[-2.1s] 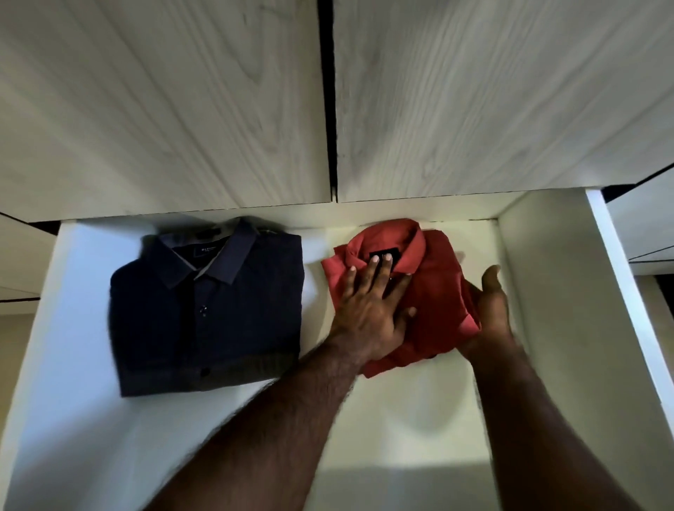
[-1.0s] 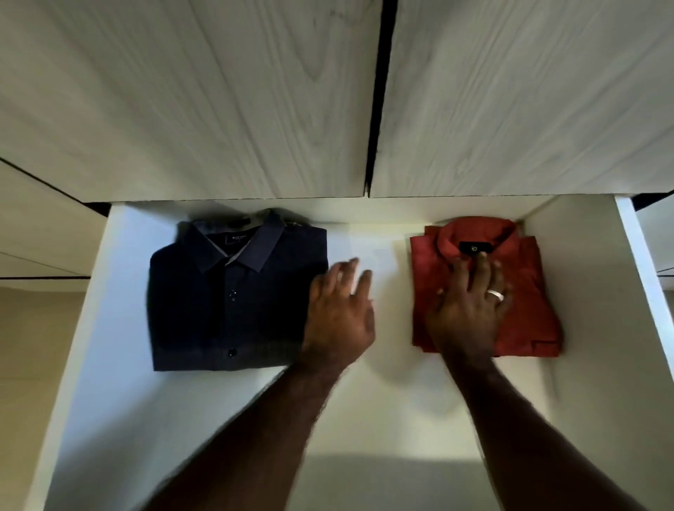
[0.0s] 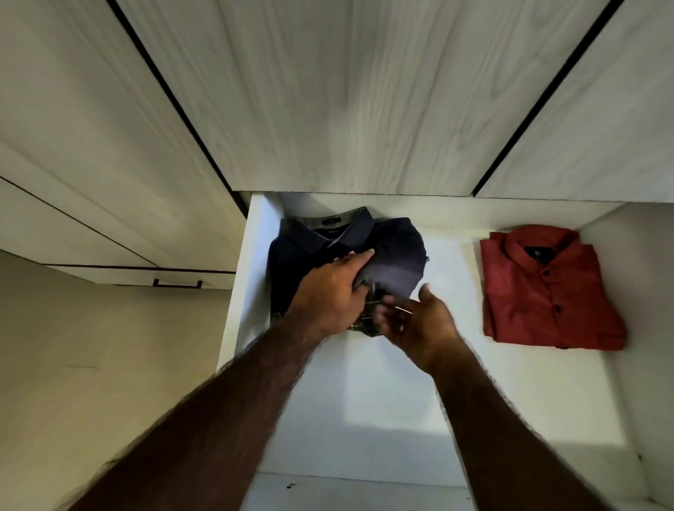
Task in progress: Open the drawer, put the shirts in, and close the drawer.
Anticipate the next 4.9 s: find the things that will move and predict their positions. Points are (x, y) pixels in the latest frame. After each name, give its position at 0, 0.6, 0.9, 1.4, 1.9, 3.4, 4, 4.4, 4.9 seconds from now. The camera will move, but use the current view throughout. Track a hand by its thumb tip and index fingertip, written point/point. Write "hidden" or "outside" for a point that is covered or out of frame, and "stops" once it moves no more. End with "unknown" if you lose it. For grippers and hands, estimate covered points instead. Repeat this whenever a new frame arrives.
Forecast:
red folded shirt: (549, 290) (549, 290) (549, 290) (549, 290) (549, 290) (565, 265) (547, 201) hidden hidden
navy folded shirt: (348, 270) (470, 386) (485, 426) (493, 427) (494, 432) (524, 463) (495, 264) (498, 227) hidden
wood-grain drawer with black handle: (442, 353) (442, 353) (442, 353) (442, 353) (442, 353) (457, 337) (446, 260) (444, 245) (432, 227)
left hand: (361, 283)/(366, 246) (471, 437)/(488, 381) (488, 445)/(471, 400) (432, 478)/(448, 384) (439, 458)/(425, 362) (439, 475)/(432, 420) (428, 306)/(420, 274) (427, 257)/(404, 256) (408, 265)/(401, 223)
right hand: (426, 283)/(389, 303) (510, 307)/(478, 317) (489, 353)/(501, 368) (486, 456)/(475, 364) (477, 442)/(488, 358) (505, 490)/(497, 431) (480, 312)/(481, 275) (494, 261)/(508, 250) (496, 269)/(505, 225)

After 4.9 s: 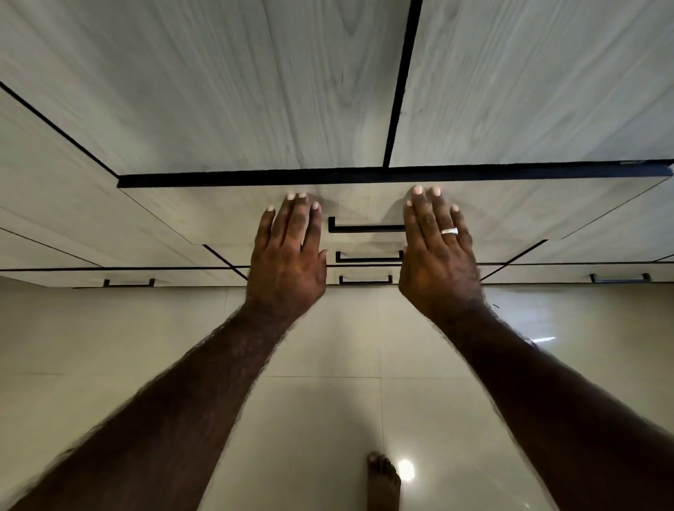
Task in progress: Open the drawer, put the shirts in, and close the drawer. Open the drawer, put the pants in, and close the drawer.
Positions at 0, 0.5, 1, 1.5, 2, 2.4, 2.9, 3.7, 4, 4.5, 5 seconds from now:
left hand: (322, 250)/(309, 204) (333, 263)/(310, 198) (368, 233)/(367, 171) unknown
right hand: (420, 250)/(422, 200) (400, 252)/(408, 197) (445, 237)/(473, 188) unknown

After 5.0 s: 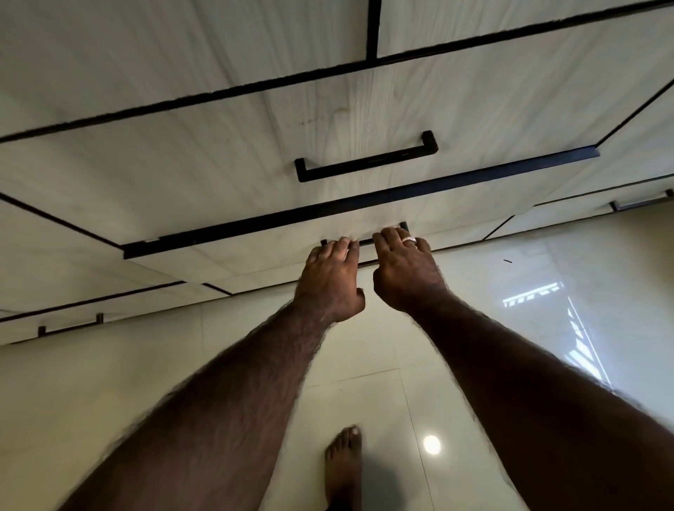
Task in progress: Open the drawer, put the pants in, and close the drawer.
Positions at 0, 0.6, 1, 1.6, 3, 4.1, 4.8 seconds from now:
wood-grain drawer with black handle: (363, 227) (374, 256) (383, 295) (393, 336) hidden hidden hidden
left hand: (362, 290)/(354, 239) (369, 354)/(359, 328) (380, 431)/(350, 458) outside unknown
right hand: (382, 267)/(381, 243) (425, 325)/(427, 309) (420, 411)/(440, 401) (446, 477)/(469, 474) unknown

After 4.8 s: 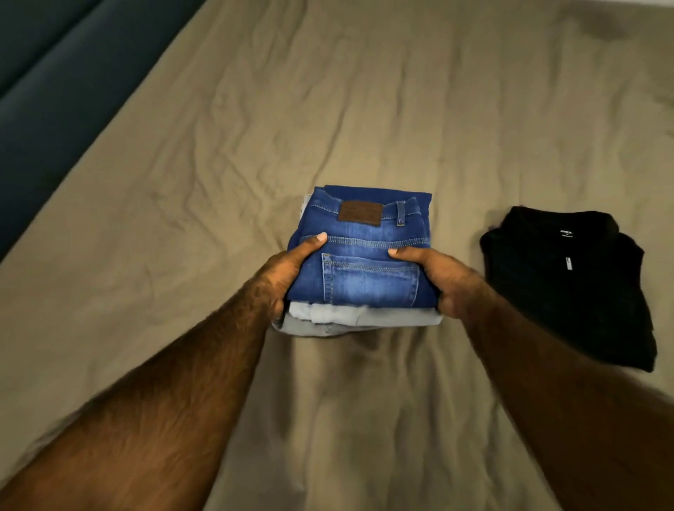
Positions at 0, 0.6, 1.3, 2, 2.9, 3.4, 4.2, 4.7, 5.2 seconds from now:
blue folded jeans: (363, 251) (392, 245) hidden hidden hidden hidden hidden hidden hidden
light grey folded pants: (363, 314) (406, 419) hidden hidden hidden hidden hidden hidden hidden
grey folded jeans: (321, 329) outside hidden hidden hidden hidden hidden hidden hidden
left hand: (331, 238)/(330, 256) (270, 256)/(262, 264) unknown
right hand: (387, 258)/(387, 256) (458, 261)/(440, 230) unknown

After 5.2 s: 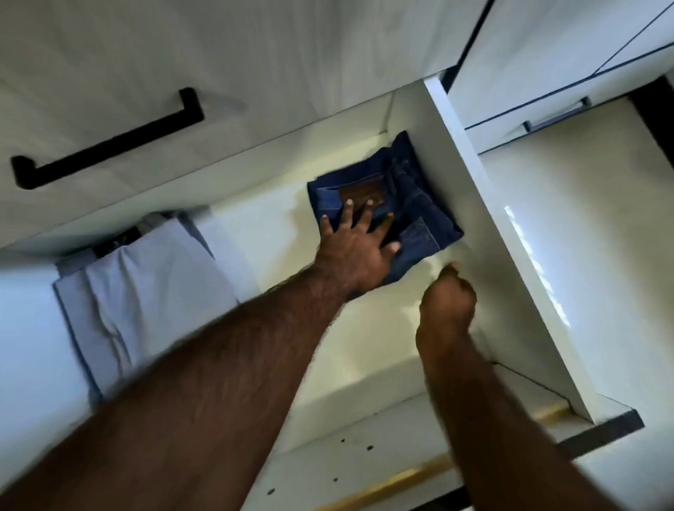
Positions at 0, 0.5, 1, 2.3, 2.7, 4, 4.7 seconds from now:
wood-grain drawer with black handle: (290, 306) (290, 306) (290, 306) (290, 306) (290, 306) (290, 306) (279, 328)
blue folded jeans: (384, 211) (386, 207) (359, 225) stops
light grey folded pants: (156, 300) (156, 300) (156, 300) (179, 322) (304, 369) (283, 428) (283, 428)
left hand: (397, 244)/(389, 211) (367, 241)/(353, 195) (227, 314)/(183, 261) (199, 361)/(206, 327) (285, 391)/(279, 361) outside/(242, 438) outside
right hand: (439, 266)/(432, 270) (392, 251)/(408, 216) (313, 301)/(319, 266) unknown

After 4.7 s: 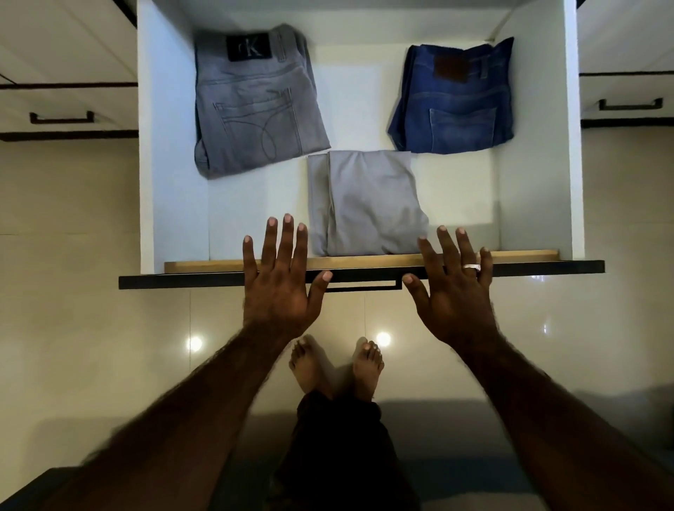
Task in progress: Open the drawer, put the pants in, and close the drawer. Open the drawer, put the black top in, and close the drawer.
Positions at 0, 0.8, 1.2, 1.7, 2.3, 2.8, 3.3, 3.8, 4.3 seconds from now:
wood-grain drawer with black handle: (360, 153) (365, 80) (360, 48) (355, 30) (359, 17) stops
blue folded jeans: (454, 98) (456, 14) hidden hidden hidden hidden hidden hidden hidden
light grey folded pants: (366, 203) (370, 76) (364, 9) hidden hidden hidden hidden hidden hidden
grey folded jeans: (257, 103) (260, 12) hidden hidden hidden hidden hidden hidden hidden
left hand: (325, 272)/(299, 226) (333, 143)/(298, 88) (327, 61)/outside (332, 82)/(300, 22) (342, 62)/outside (467, 34)/outside (353, 131)/(344, 85) (340, 146)/(327, 112) (345, 159)/(331, 135)
right hand: (411, 277)/(428, 237) (414, 143)/(431, 114) (414, 50)/(441, 18) (383, 87)/(405, 32) (393, 60)/(423, 3) (519, 53)/outside (378, 130)/(395, 94) (359, 137)/(367, 102) (359, 151)/(369, 115)

